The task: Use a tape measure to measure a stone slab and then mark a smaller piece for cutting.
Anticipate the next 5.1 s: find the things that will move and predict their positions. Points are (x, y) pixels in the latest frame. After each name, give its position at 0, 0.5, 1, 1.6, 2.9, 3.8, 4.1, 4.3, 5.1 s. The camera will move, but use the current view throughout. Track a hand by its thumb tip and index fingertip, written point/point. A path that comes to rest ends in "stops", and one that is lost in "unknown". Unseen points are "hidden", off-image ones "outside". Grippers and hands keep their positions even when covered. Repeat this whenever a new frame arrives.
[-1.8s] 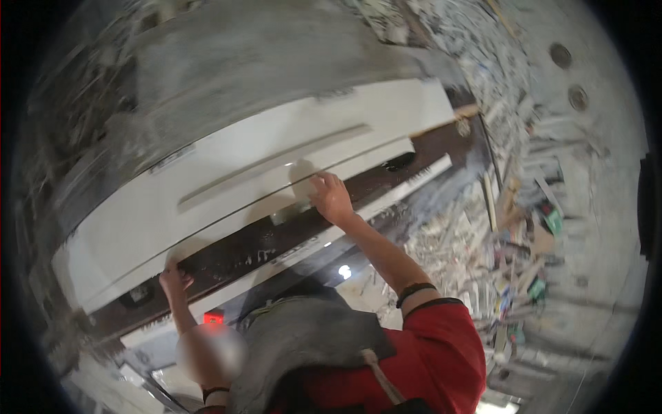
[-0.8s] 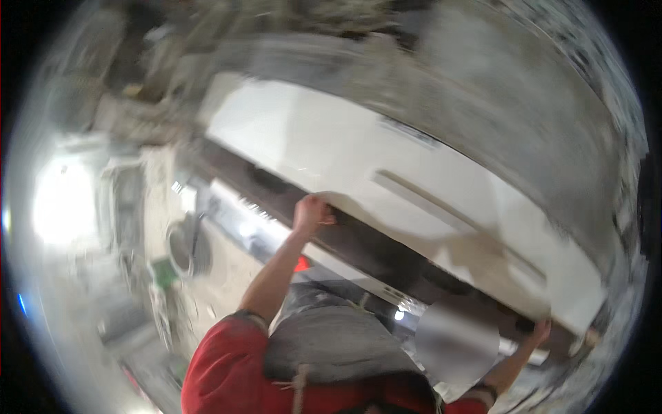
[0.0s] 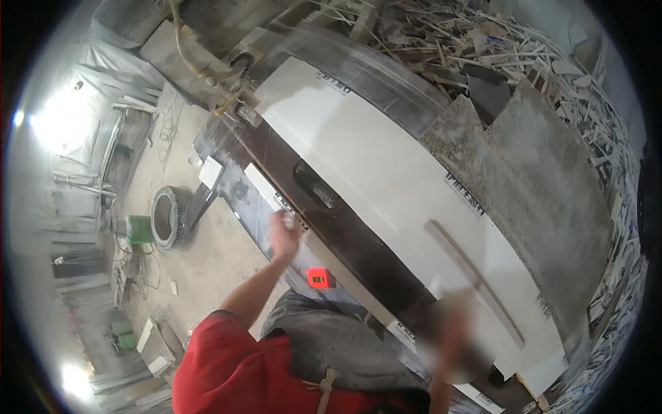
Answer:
large white stone slab: (419, 207) (422, 196) (437, 212) (443, 195) (449, 176) (459, 199) (456, 201) (452, 195) (479, 216)
long plain white stone strip: (383, 228) (388, 214) (407, 230) (414, 217) (412, 201) (422, 241) (424, 250) (420, 243) (443, 250)
dark sliding saw table with handles: (357, 248) (349, 241) (358, 249) (375, 253) (373, 234) (391, 266) (398, 271) (395, 270) (393, 277)
left hand: (297, 219)/(287, 216) (272, 237)/(254, 232) (274, 237)/(255, 231) (296, 264)/(286, 261) (293, 265)/(283, 260) (286, 261)/(280, 254) (285, 259)/(283, 253) (278, 260)/(276, 256) (290, 263)/(279, 258)
right hand: (450, 320)/(460, 309) (451, 311)/(456, 300) (456, 307)/(460, 294) (462, 299)/(465, 286) (463, 290)/(466, 278) (454, 295)/(458, 285) (453, 295)/(456, 286) (449, 288)/(452, 279) (461, 292)/(462, 281)

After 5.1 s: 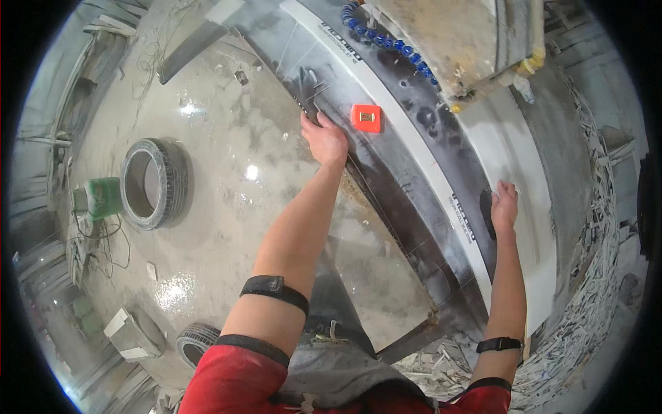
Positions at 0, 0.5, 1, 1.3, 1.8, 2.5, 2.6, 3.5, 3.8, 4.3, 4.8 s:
large white stone slab: (507, 129) (513, 155) (521, 171) (519, 179) (538, 226) (551, 236) (529, 215) (551, 248) (550, 273) (550, 286) (550, 289)
long plain white stone strip: (481, 145) (479, 158) (488, 186) (484, 193) (505, 222) (527, 228) (505, 213) (526, 250) (532, 263) (525, 270) outside
dark sliding saw table with handles: (434, 160) (430, 162) (455, 198) (452, 196) (439, 167) (468, 176) (446, 174) (467, 178) (474, 197) (472, 192) (462, 181)
left hand: (321, 112)/(302, 112) (308, 108)/(293, 110) (302, 101)/(293, 109) (299, 103)/(290, 109) (306, 114)/(295, 115) (403, 337)/(392, 331) (404, 337)/(392, 331) (416, 338)/(404, 329) (412, 337)/(396, 331) (405, 339)/(389, 333) (397, 334)/(380, 327)
right hand: (497, 195)/(500, 181) (490, 192)/(496, 180) (498, 221)/(505, 210) (509, 259)/(514, 254) (513, 258)/(516, 251) (507, 237)/(511, 232) (507, 235)/(510, 230) (517, 236)/(523, 228) (525, 287)/(533, 276) (523, 283)/(531, 274) (520, 280)/(524, 271)

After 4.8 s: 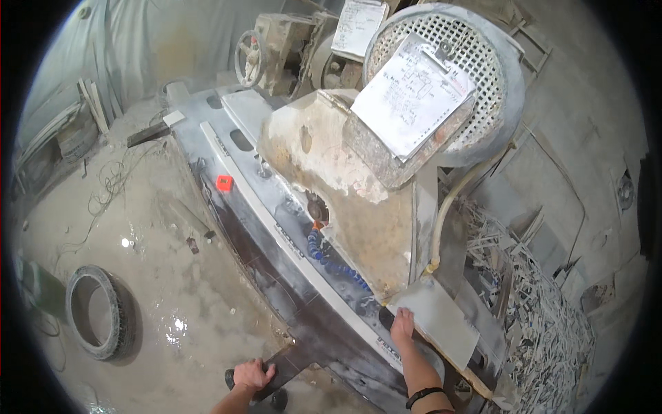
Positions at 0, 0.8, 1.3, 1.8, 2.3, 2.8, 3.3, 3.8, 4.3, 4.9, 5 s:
large white stone slab: (434, 314) (431, 308) (430, 311) (430, 312) (428, 311) (265, 112) (258, 113) (259, 115) (263, 123) (271, 115) (274, 120)
long plain white stone strip: (233, 119) hidden hidden hidden hidden (248, 120) (242, 117) (245, 120) (244, 126) (256, 125) (256, 130)
dark sliding saw table with handles: (300, 243) (303, 251) (305, 249) (302, 243) (289, 223) (260, 192) (252, 184) (253, 177) (247, 171) (255, 177) (254, 178)
left hand: (274, 367)/(260, 367) (250, 343)/(239, 343) (245, 333)/(233, 335) (238, 322)/(226, 322) (232, 307)/(219, 308) (222, 297)/(209, 300) (214, 289)/(204, 293) (209, 281)/(199, 285) (203, 273)/(194, 277) (198, 259)/(189, 264) (198, 259)/(189, 264)
right hand: (396, 319)/(397, 310) (374, 318)/(389, 308) (362, 305)/(381, 298) (358, 293)/(378, 288) (350, 282)/(369, 279) (340, 284)/(358, 280) (330, 281)/(347, 268) (324, 272)/(332, 259) (316, 256)/(338, 251) (314, 243)/(337, 241) (314, 244)/(337, 243)

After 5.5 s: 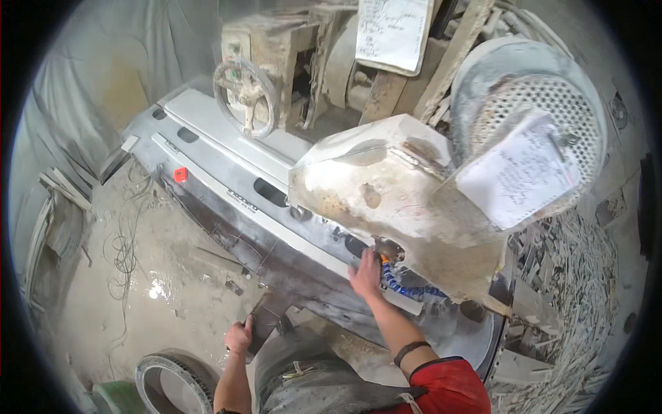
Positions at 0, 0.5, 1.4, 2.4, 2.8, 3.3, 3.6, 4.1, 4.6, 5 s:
large white stone slab: (269, 150) (255, 139) (468, 268) (412, 225) (368, 216) (373, 224) (284, 190) stops
long plain white stone strip: (253, 166) (238, 146) (300, 187) (383, 230) (352, 232) (349, 241) (330, 235) (266, 209) (256, 212) (256, 212)
thin white stone offcut strip: hidden hidden hidden hidden hidden hidden hidden (269, 205) (269, 211) (271, 218)
dark sliding saw table with handles: (259, 207) (275, 218) (364, 288) (342, 255) (337, 254) (340, 269) (250, 215) stops
left hand: (250, 316)/(242, 327) (245, 305)/(237, 314) (298, 348)/(282, 350) (345, 369)/(340, 370) (338, 377)/(335, 371) (313, 293)/(311, 293) (261, 235)/(263, 230) (254, 212)/(257, 199) (253, 207)/(255, 194) (250, 207)/(253, 196)
right hand: (350, 266)/(367, 248) (349, 327)/(343, 313) (403, 355)/(410, 339) (368, 380)/(374, 369) (347, 374)/(348, 375) (366, 377)/(360, 387) (368, 358)/(382, 366) (327, 250)/(334, 237) (334, 250)/(339, 236) (335, 254)/(339, 242)

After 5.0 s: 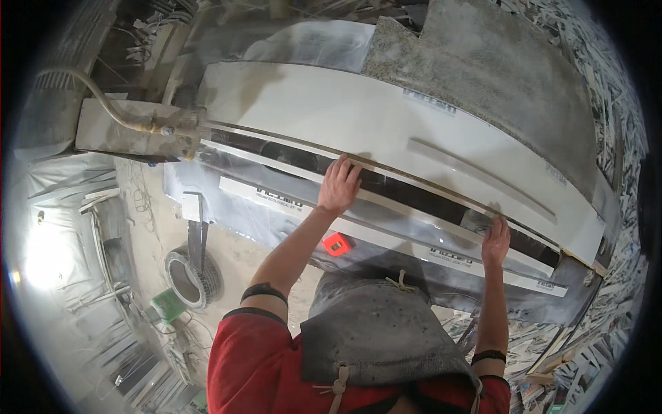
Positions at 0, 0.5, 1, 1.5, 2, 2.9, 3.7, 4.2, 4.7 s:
large white stone slab: (403, 129) (403, 129) (403, 129) (403, 129) (403, 129) (403, 129) (403, 129) (415, 118) (440, 119)
long plain white stone strip: (372, 198) (372, 198) (372, 198) (372, 198) (448, 218) (410, 165) (392, 162) (398, 150) (423, 152)
thin white stone offcut strip: (388, 173) (389, 184) (408, 260) (412, 284) (387, 274) stops
dark sliding saw table with handles: (367, 217) (367, 217) (367, 217) (367, 217) (367, 217) (367, 217) (373, 187) (375, 193) (403, 193)
left hand: (359, 180)/(360, 162) (354, 176)/(354, 170) (371, 252)/(372, 246) (354, 263)/(358, 254) (360, 185)/(365, 177) (433, 193)/(435, 186) (309, 198)/(278, 191) (310, 193)/(279, 189) (401, 196)/(393, 173)
right hand: (490, 230)/(497, 215) (490, 226)/(495, 218) (508, 282)/(510, 278) (482, 291)/(490, 283) (495, 233)/(505, 236) (532, 239)/(535, 238) (539, 255)/(543, 250) (540, 252)/(539, 251) (543, 244)/(543, 243)

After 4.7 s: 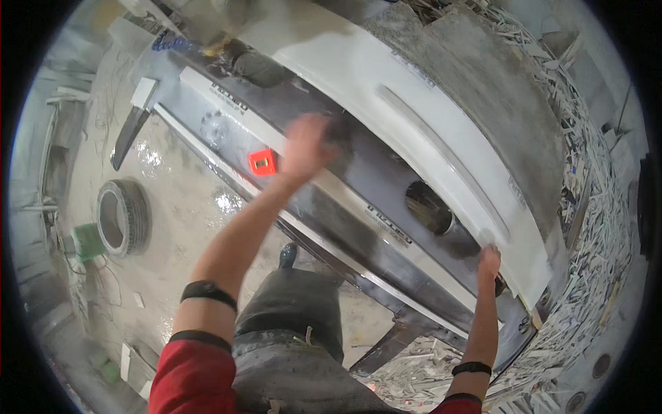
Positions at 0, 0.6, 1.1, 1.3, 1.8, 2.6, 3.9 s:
large white stone slab: (393, 88) (408, 83) (407, 76) (410, 73) (412, 83) (419, 88) (426, 98)
long plain white stone strip: (367, 119) (380, 125) (377, 117) (377, 114) (379, 119) (387, 123) (406, 142)
dark sliding saw table with handles: (336, 155) (349, 141) (355, 126) (353, 122) (343, 129) (339, 131) (342, 138)
left hand: (332, 148)/(328, 119) (405, 157)/(402, 141) (411, 159)/(403, 142) (411, 160)/(405, 143) (407, 159)/(403, 144) stops
right hand: (484, 251)/(484, 250) (490, 250)/(491, 242) (490, 246)/(489, 244) (489, 247)/(489, 244) (486, 245)/(485, 242) (485, 242)/(484, 237) (484, 242)/(483, 237)

